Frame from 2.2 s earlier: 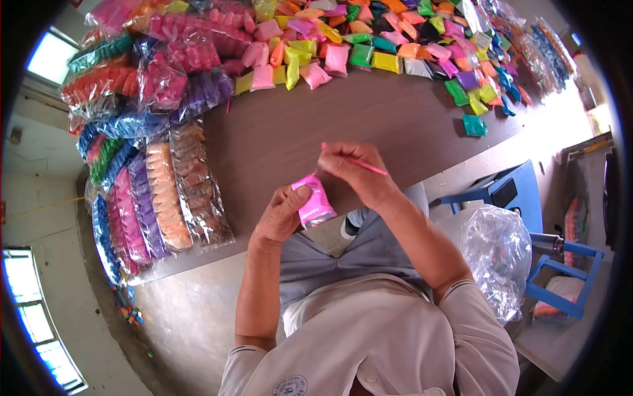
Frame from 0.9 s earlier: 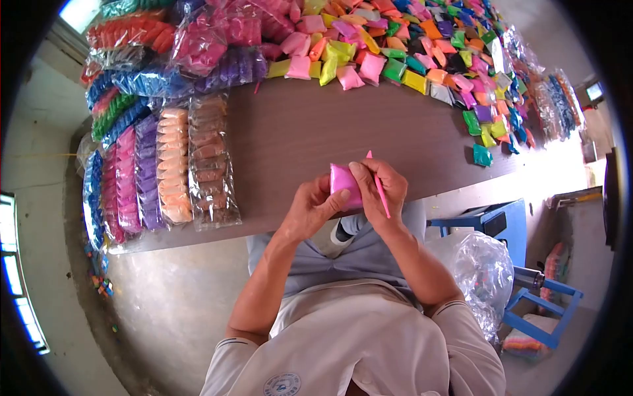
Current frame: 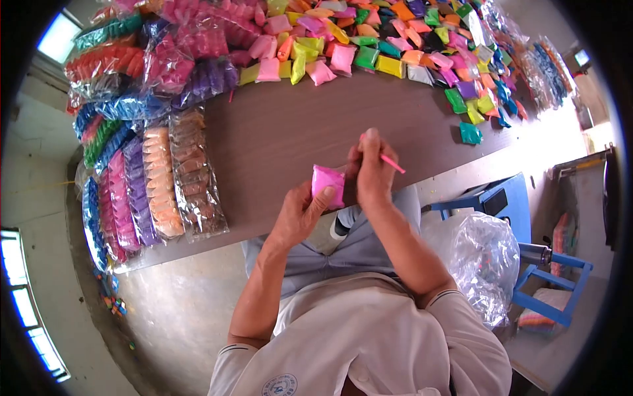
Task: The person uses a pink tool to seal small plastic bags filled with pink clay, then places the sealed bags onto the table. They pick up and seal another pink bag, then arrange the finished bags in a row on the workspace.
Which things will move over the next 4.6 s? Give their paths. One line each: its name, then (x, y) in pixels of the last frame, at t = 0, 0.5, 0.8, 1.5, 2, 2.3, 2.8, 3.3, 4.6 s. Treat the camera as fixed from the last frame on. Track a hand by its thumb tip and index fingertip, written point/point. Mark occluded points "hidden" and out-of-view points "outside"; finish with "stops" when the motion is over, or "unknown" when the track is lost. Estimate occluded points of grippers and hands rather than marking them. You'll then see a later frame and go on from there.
pink clay bag: (327, 186) (325, 184) (321, 167) (235, 145) (228, 146) stops
pink plastic tool: (387, 160) (354, 171) (350, 157) (255, 128) (256, 162) (294, 148) (357, 127) (410, 114) (410, 114)
pink clay bag: (449, 75) (449, 75) (449, 75) (449, 75) (449, 75) (449, 75) (449, 75) hidden (339, 176)
left hand: (331, 187)/(330, 194) (328, 184)/(334, 187) (320, 180)/(329, 185) (331, 194)/(325, 206) (333, 195)/(325, 204) (335, 197)/(337, 197) (333, 194)/(330, 206) (335, 189)/(330, 206) (334, 186)/(335, 192)
right hand: (365, 130)/(354, 152) (328, 170)/(328, 167) (319, 155)/(321, 158) (239, 138)/(236, 117) (240, 153)/(231, 143) (241, 156)/(238, 150) (293, 137)/(287, 120) (454, 78)/(452, 71) (338, 175)/(331, 171)

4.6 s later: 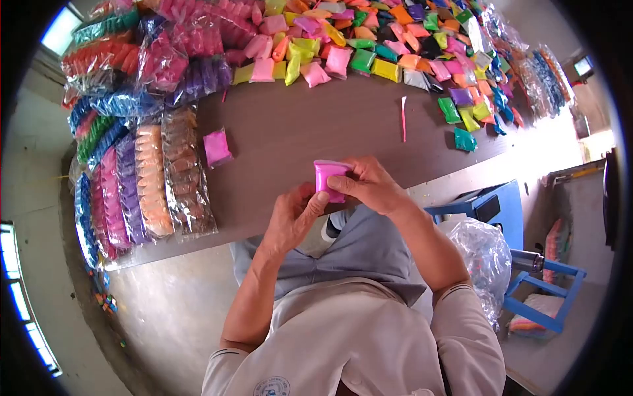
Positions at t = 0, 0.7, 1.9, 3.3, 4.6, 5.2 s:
pink clay bag: (330, 180) (330, 186) (244, 136) (239, 136) stops
left hand: (324, 191)/(325, 196) (315, 189)/(319, 203) (296, 183)/(306, 209) (316, 195)/(314, 213) (329, 156)/(315, 176) (326, 162)/(319, 177)
right hand: (328, 179)/(321, 175) (322, 190)/(318, 184) (238, 137)/(242, 125) (253, 140)/(255, 139) (496, 108)/(498, 104) (507, 89)/(512, 96)

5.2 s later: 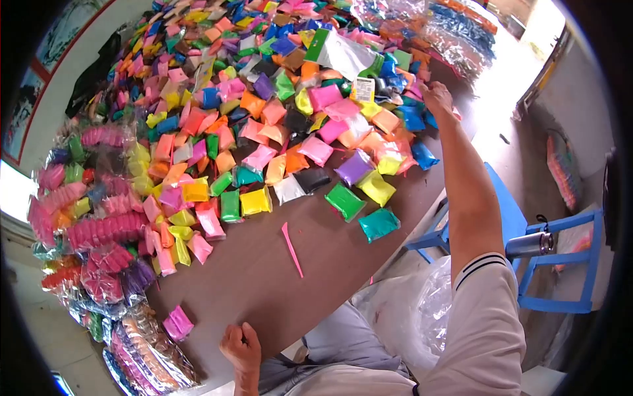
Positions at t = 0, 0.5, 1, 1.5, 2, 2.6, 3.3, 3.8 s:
pink clay bag: (415, 89) (414, 116) (259, 290) (230, 341) (221, 311) (191, 310) stops
left hand: (244, 324)/(243, 340) (244, 319)/(244, 336) (240, 326)/(246, 338) (227, 346)/(244, 340) (233, 341)/(243, 344) (243, 348)/(245, 348) stops
right hand: (420, 85)/(432, 85) (424, 118)/(419, 116) (260, 290)/(271, 282) (219, 344)/(223, 338) (218, 315)/(221, 302) (190, 312)/(184, 293) (179, 275)/(182, 270) (167, 207)/(168, 191)

